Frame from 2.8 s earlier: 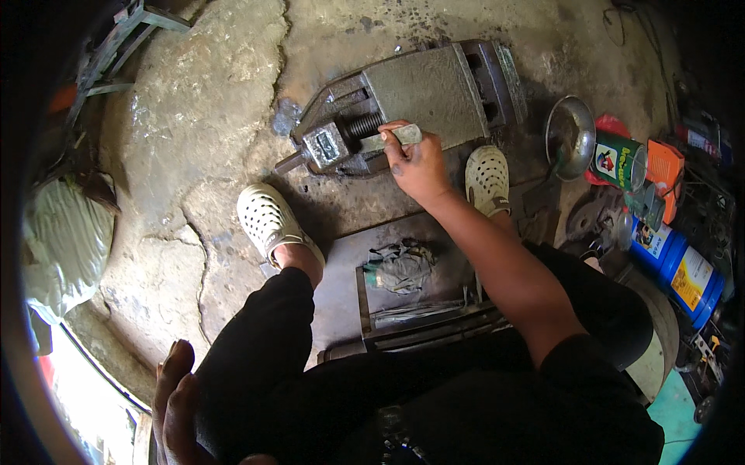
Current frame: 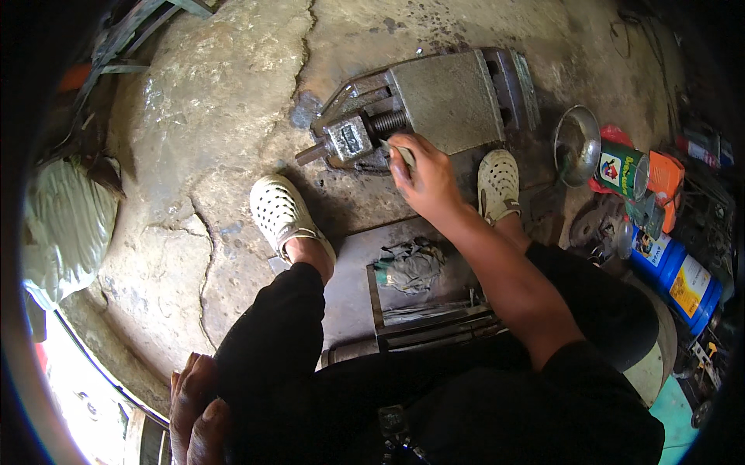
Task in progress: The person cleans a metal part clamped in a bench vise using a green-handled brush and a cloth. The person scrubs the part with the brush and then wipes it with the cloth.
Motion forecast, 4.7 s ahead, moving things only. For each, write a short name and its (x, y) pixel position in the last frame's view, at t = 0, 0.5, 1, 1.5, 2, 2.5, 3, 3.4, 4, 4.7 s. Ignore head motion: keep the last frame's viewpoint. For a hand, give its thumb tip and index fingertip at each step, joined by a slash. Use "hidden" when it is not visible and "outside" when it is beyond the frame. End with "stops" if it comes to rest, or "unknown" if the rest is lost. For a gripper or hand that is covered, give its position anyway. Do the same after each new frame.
flat metal scraper blade: (398, 151) (401, 154) (430, 180) (410, 160) (407, 161) (411, 158) (415, 152) (407, 139) (412, 153) (411, 140)
right hand: (395, 155)/(398, 141) (396, 156)/(398, 143) (437, 186)/(432, 168) (420, 190)/(404, 176) (425, 194)/(404, 176) (427, 185)/(409, 169) (432, 191)/(416, 163) (422, 176)/(423, 145) (442, 196)/(431, 161) (432, 174)/(422, 143)

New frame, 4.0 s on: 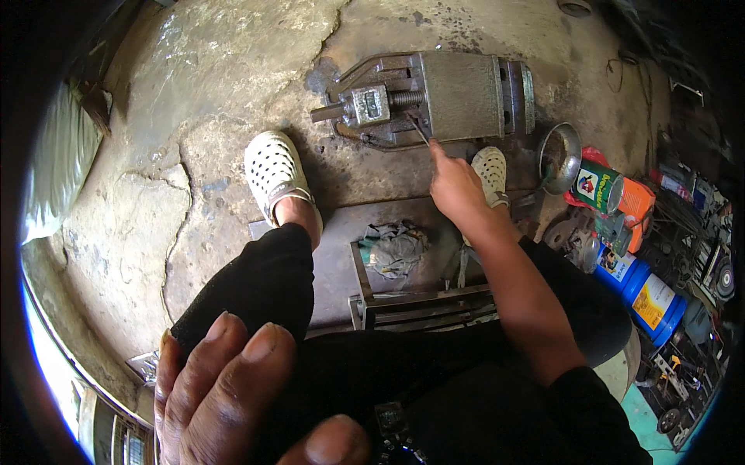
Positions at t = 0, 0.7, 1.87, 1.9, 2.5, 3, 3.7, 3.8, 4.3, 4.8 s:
flat metal scraper blade: (420, 133) (421, 121) (421, 124) (421, 123) (411, 126) (416, 120) (415, 114) (418, 113) stops
left hand: outside/(276, 389) outside/(292, 377) outside/(300, 391) outside/(300, 400) outside/(350, 396) outside/(378, 392) outside/(322, 374) outside/(315, 373) (364, 462)/(342, 384) (403, 460)/(385, 382)
right hand: (444, 177)/(436, 144) (436, 155)/(429, 127) (439, 161)/(434, 137) (436, 162)/(432, 137) (429, 150)/(424, 133) (418, 154)/(419, 131) (428, 142)/(421, 121) (435, 147)/(425, 128) (434, 124)/(429, 123) (439, 135)/(432, 119)

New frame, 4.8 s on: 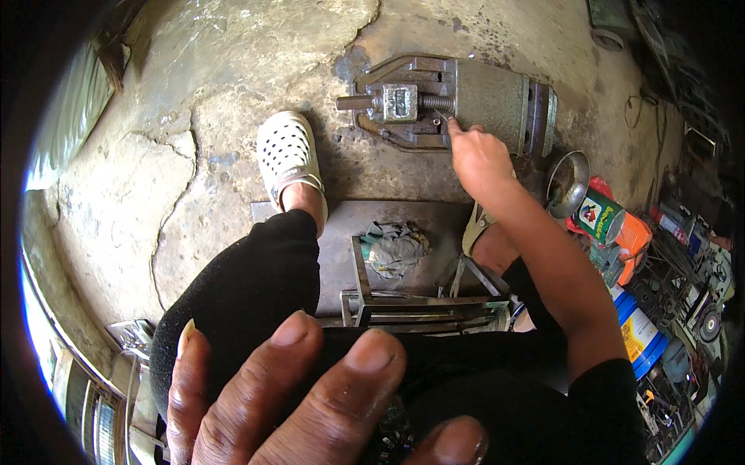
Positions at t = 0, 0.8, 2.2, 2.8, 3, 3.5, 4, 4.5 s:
flat metal scraper blade: (446, 117) (447, 112) (446, 129) (450, 129) (452, 110) (451, 114) (447, 135) (445, 127)
left hand: outside/(428, 400) outside/(397, 411) outside/(305, 399) outside/(377, 362) (367, 461)/(340, 362) (376, 461)/(331, 344) outside/(397, 352) (473, 448)/(379, 319)
right hand: (461, 144)/(456, 127) (488, 129)/(465, 114) (447, 149)/(445, 114) (455, 140)/(442, 120) (458, 124)/(444, 107) (462, 125)/(441, 109) (453, 140)/(432, 116) (452, 131)/(425, 114)

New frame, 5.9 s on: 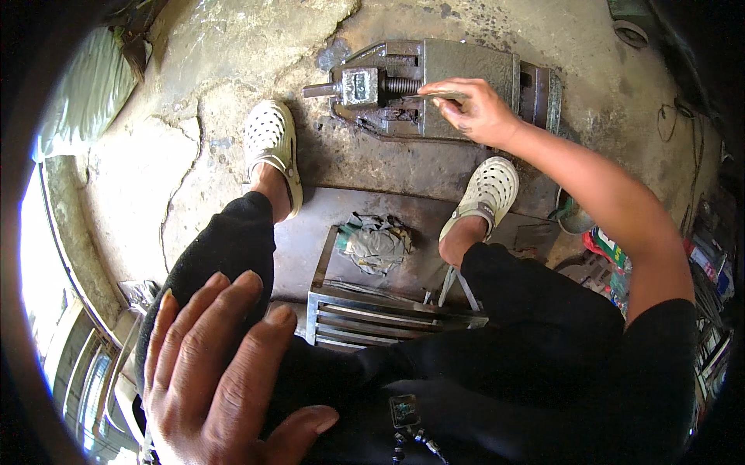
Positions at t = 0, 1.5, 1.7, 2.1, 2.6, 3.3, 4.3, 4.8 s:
flat metal scraper blade: (438, 95) (410, 120) (410, 119) (415, 126) (413, 136) (422, 101) (431, 113) (436, 103)
left hand: (355, 423)/(254, 306) (324, 438)/(285, 343) (324, 433)/(283, 338) (325, 433)/(284, 334) (338, 433)/(294, 333) (341, 421)/(301, 323) (311, 414)/(297, 345) (307, 413)/(294, 345)
right hand: (438, 104)/(420, 95) (424, 119)/(397, 108) (425, 118)/(395, 110) (434, 126)/(404, 117) (420, 136)/(396, 122) (421, 109)/(405, 100) (440, 119)/(419, 103) (437, 115)/(419, 93)

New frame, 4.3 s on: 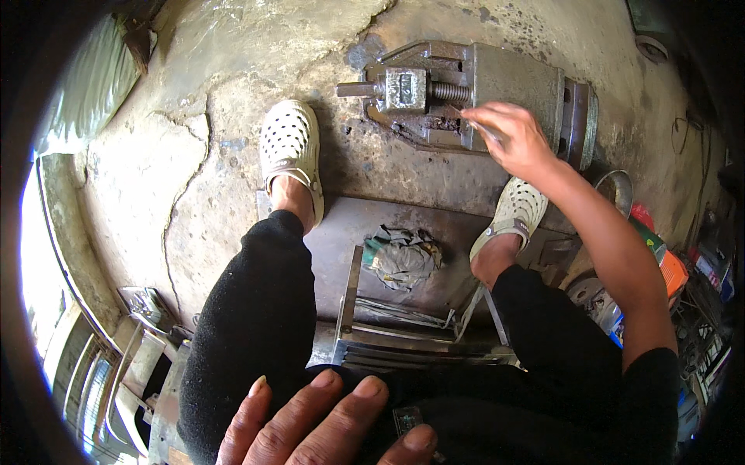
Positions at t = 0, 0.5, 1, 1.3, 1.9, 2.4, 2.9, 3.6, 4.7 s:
flat metal scraper blade: (477, 124) (483, 114) (477, 131) (471, 137) (490, 138) (481, 153) (468, 146) (499, 198) (462, 158)
left hand: outside/(385, 419) outside/(385, 421) outside/(383, 416) outside/(379, 413) outside/(389, 417) outside/(364, 461) outside/(330, 451) unknown
right hand: (485, 131)/(466, 112) (483, 126)/(467, 102) (482, 127)/(462, 112) (477, 143)/(454, 120) (488, 146)/(477, 127) (482, 154)/(478, 139) (470, 153)/(461, 136) (482, 182)/(486, 170) (453, 200)/(464, 181)

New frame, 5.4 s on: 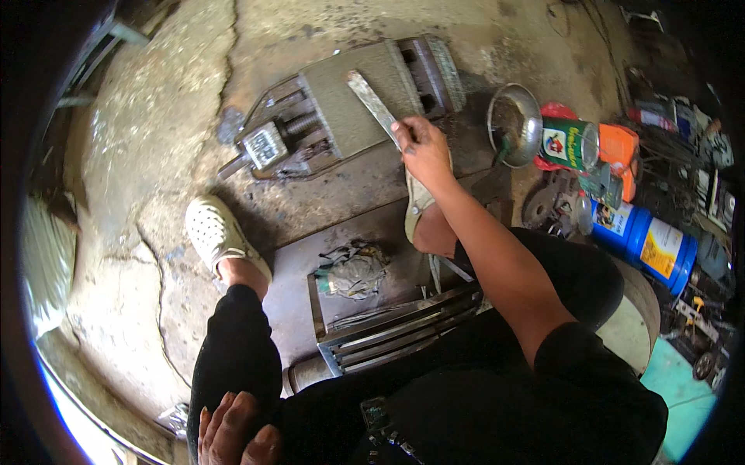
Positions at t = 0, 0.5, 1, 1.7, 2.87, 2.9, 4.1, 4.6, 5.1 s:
flat metal scraper blade: (376, 108) (394, 92) stops
green-handled brush: (503, 146) (502, 136) (541, 105) (303, 182) (299, 201) (298, 205) (294, 207) (300, 171) (274, 208)
left hand: outside/(259, 408) outside/(254, 391) outside/(245, 407) outside/(223, 435) outside/(219, 453) outside/(219, 453) outside/(212, 448) stops
right hand: (395, 126)/(402, 129) (510, 159)/(500, 137) (532, 114)/(533, 100) (307, 194)/(306, 179) (315, 192)/(310, 188) (313, 196)/(312, 191) (323, 217)/(294, 211) (322, 172)/(308, 170) (301, 219)/(275, 212)

